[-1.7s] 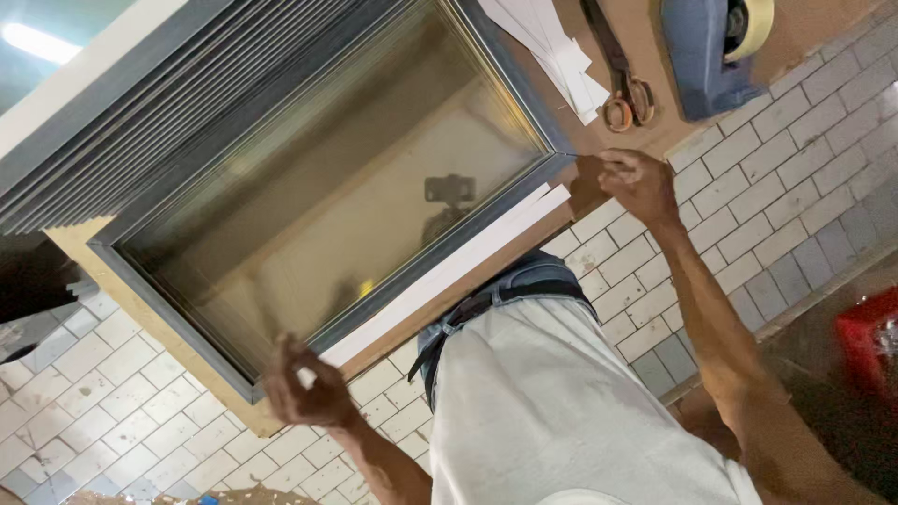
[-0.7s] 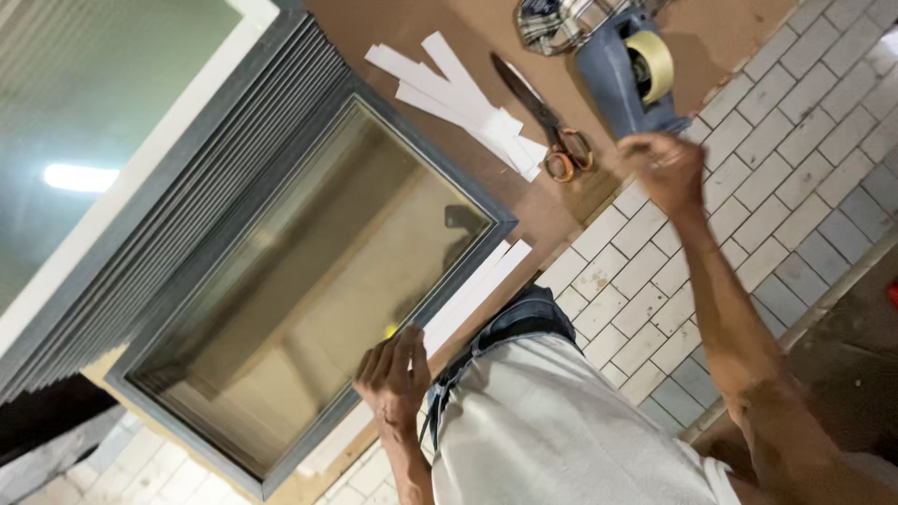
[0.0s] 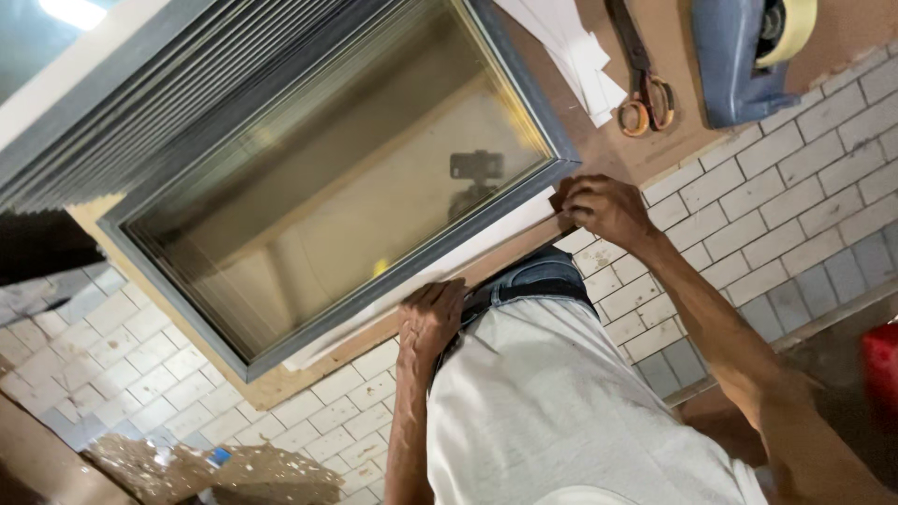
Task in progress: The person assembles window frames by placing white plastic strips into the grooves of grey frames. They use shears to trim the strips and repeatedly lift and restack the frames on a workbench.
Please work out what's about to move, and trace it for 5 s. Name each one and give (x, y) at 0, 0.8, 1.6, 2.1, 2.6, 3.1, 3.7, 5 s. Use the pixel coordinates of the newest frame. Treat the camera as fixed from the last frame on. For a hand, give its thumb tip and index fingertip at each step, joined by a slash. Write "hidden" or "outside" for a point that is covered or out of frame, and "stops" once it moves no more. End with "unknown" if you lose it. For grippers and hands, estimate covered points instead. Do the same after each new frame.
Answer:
long white plastic strip: (428, 278) (454, 197) (311, 128) (294, 99) (290, 104) (281, 102) stops
long white plastic strip: hidden (409, 284) (409, 284) (409, 284) (409, 284) (409, 284) (421, 277) (398, 243)
left hand: (462, 290)/(459, 280) (341, 317)/(333, 306) (170, 259)/(165, 246) (153, 230)/(147, 233) (185, 237)/(150, 224) (202, 272)/(170, 262) (411, 298)/(403, 283) (292, 329)/(271, 324)
right hand: (570, 214)/(566, 206) (581, 66)/(577, 47) outside outside outside (526, 91)/(531, 74) (542, 189)/(560, 167) (574, 120)/(576, 99)

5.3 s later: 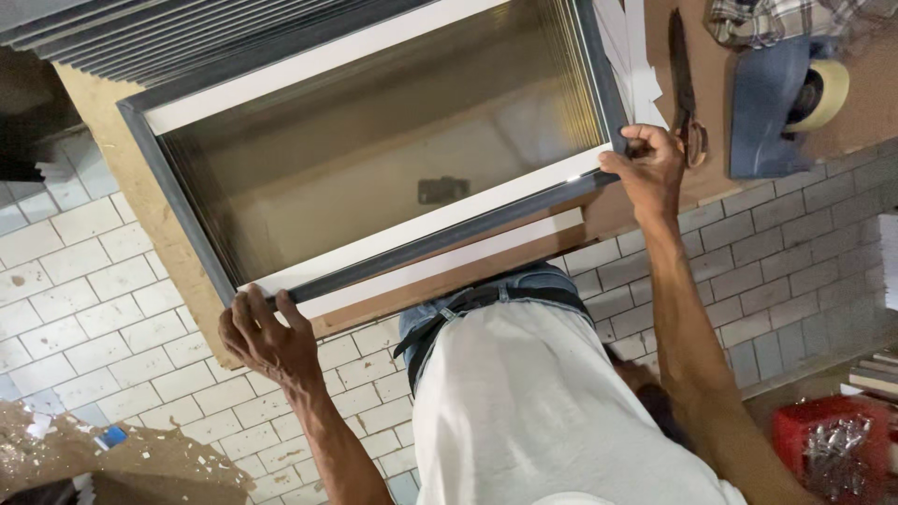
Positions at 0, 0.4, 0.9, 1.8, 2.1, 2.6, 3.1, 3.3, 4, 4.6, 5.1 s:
long white plastic strip: (428, 223) (427, 226) (397, 233) stops
short white plastic strip: hidden hidden (618, 53) (666, 77) (573, 92) (561, 91) (560, 91) (560, 93) (560, 88) (564, 86) (563, 81)
left hand: (279, 293)/(255, 288) (279, 301)/(259, 297) (308, 281)/(301, 277) (539, 201)/(538, 186) (570, 132)/(551, 93) (561, 89)/(540, 23) (554, 80)/(539, 8) (572, 73)/outside (554, 45)/outside (538, 15)/outside (560, 14)/outside
right hand: (601, 154)/(621, 132) (614, 157)/(629, 134) (629, 123)/(651, 108) (626, 182)/(617, 183) (587, 182)/(579, 185) (581, 165)/(581, 171) (596, 159)/(604, 166) (652, 184)/(661, 182) (557, 156)/(580, 133) (562, 144)/(592, 115) (561, 144)/(574, 122)

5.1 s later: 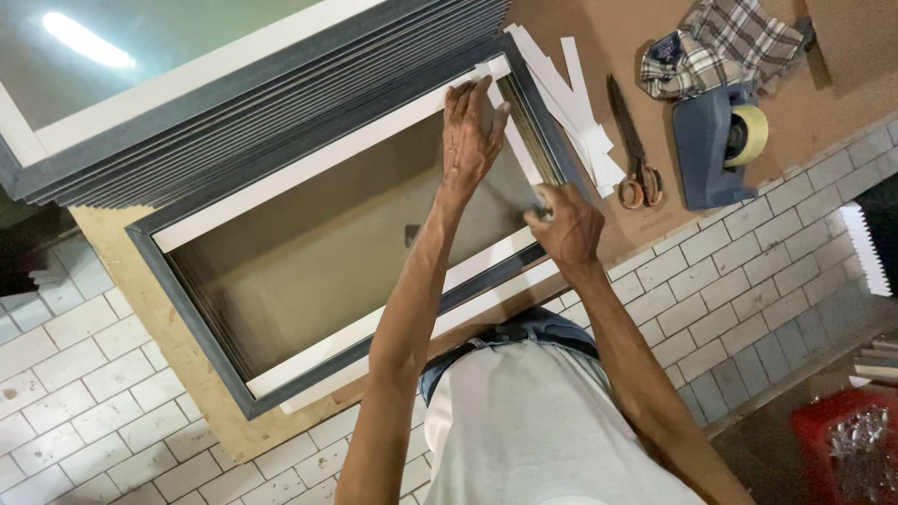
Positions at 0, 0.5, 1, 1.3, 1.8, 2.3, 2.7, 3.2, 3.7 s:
short white plastic strip: (522, 151) (535, 151) (523, 154) (521, 156) (539, 178) (511, 111) (527, 155) (524, 157) (478, 189)
left hand: (509, 99)/(492, 65) (517, 120)/(503, 74) (511, 125)/(495, 74) (522, 167)/(503, 116) (568, 239)/(528, 136) (546, 138)/(516, 100) (543, 134)/(519, 113) (552, 144)/(492, 107) (561, 250)/(566, 210)
right hand: (530, 203)/(538, 183) (581, 211)/(590, 194) (755, 217)/(757, 206) (705, 219)/(716, 200) (616, 218)/(621, 197) (567, 180)/(572, 164) (526, 171)/(531, 159) (536, 185)/(540, 176) (577, 243)/(574, 230)

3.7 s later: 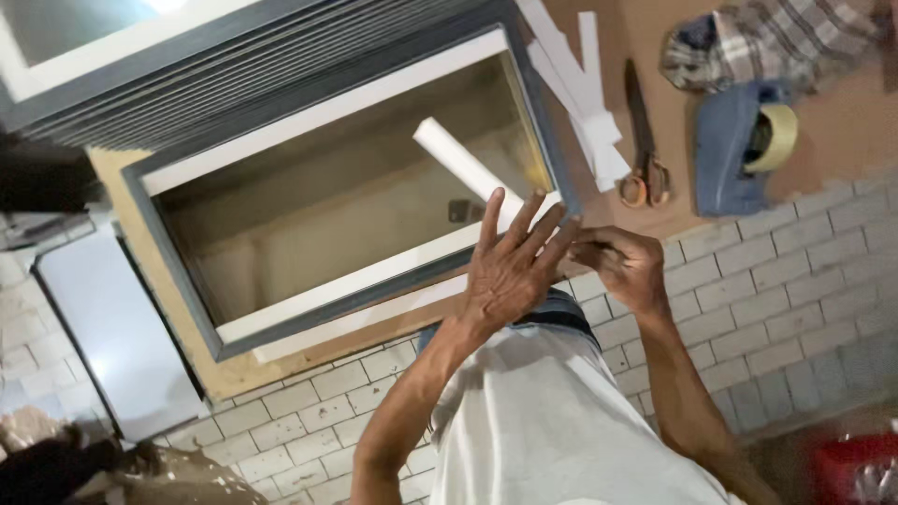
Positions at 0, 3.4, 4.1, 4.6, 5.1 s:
short white plastic strip: (484, 182) (439, 212) (477, 232) stops
left hand: (556, 254)/(563, 215) (454, 205)/(445, 186) (522, 222)/(520, 213) (528, 214)/(529, 203) (526, 218)/(527, 207)
right hand: (583, 248)/(581, 234) (582, 142)/(597, 119) (641, 214)/(654, 201) (589, 175)/(607, 162) (592, 152)/(606, 145)

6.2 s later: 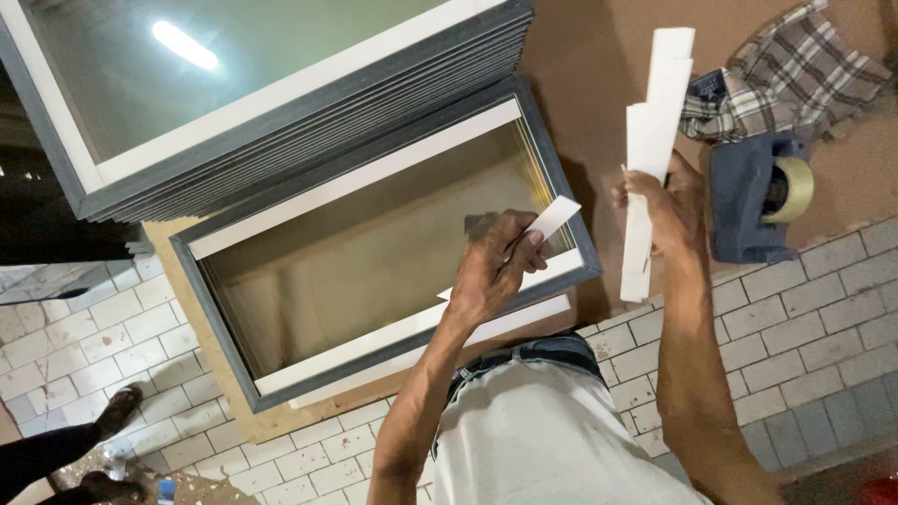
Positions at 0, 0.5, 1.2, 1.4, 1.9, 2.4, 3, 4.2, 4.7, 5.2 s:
short white plastic strip: (511, 251) (604, 241) hidden hidden hidden hidden hidden hidden hidden hidden
bundle of short white plastic strips: (651, 161) (620, 240) (655, 258) (655, 256) (657, 257) (660, 254) (681, 273) (678, 294) (671, 277) (654, 285)
left hand: (538, 235)/(543, 230) (616, 206)/(610, 198) (691, 275)/(679, 229) (688, 273)/(678, 235) (684, 276)/(679, 238) (681, 275)/(679, 237) (691, 280)/(690, 250) (665, 290)/(676, 295) (656, 277)/(648, 253) (655, 268)/(658, 258)
right hand: (622, 176)/(623, 161) (607, 265)/(605, 222) (638, 241)/(634, 228) (626, 239)/(621, 236) (615, 244)/(616, 235) (649, 249)/(616, 224) (637, 245)/(642, 222) (687, 305)/(696, 269) (694, 288)/(692, 270) (680, 319)/(661, 283)

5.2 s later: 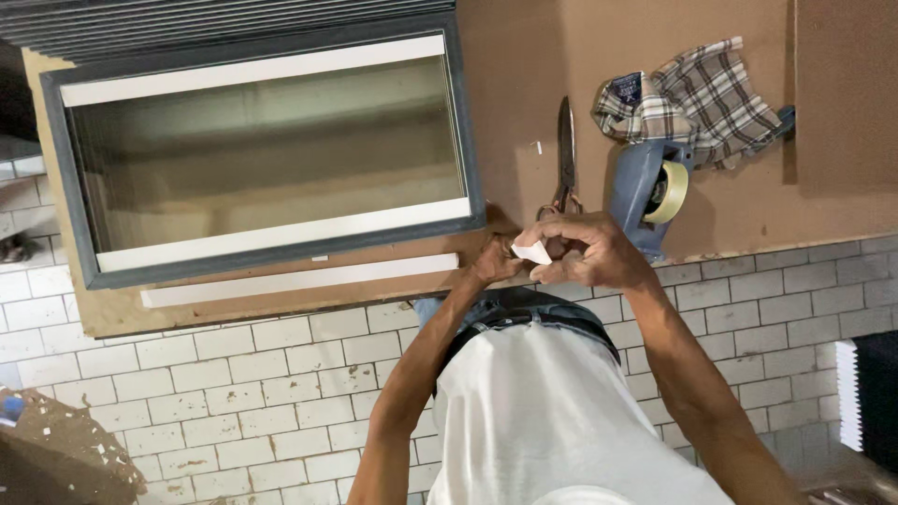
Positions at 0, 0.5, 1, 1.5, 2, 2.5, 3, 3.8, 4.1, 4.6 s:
bundle of short white plastic strips: (530, 252) (542, 250) (511, 285) (489, 270) (487, 262) (415, 231) (458, 254) (501, 244) (508, 243) (519, 250)
few short white plastic strips: hidden hidden hidden hidden hidden (554, 216) (531, 178) stops
orange-handled metal shears: (565, 175) (565, 175) (565, 175) (565, 175) (565, 175) (565, 175) (564, 177) (687, 203) (680, 188) (585, 150)
left hand: (547, 251)/(552, 242) (548, 271)/(545, 244) (524, 272)/(526, 296) (484, 261)/(486, 281) (482, 276)/(489, 278) (420, 211)/(436, 219) (471, 239)/(482, 246) (506, 246)/(518, 238) (513, 248)/(522, 247) (510, 244)/(515, 269)
right hand: (537, 279)/(529, 242) (560, 244)/(550, 228) (550, 283)/(547, 247) (519, 271)/(516, 228) (515, 258)/(515, 221) (609, 164)/(594, 150) (545, 216)/(559, 212) (625, 272)/(634, 252) (583, 264)/(605, 251) (539, 257)/(553, 228)

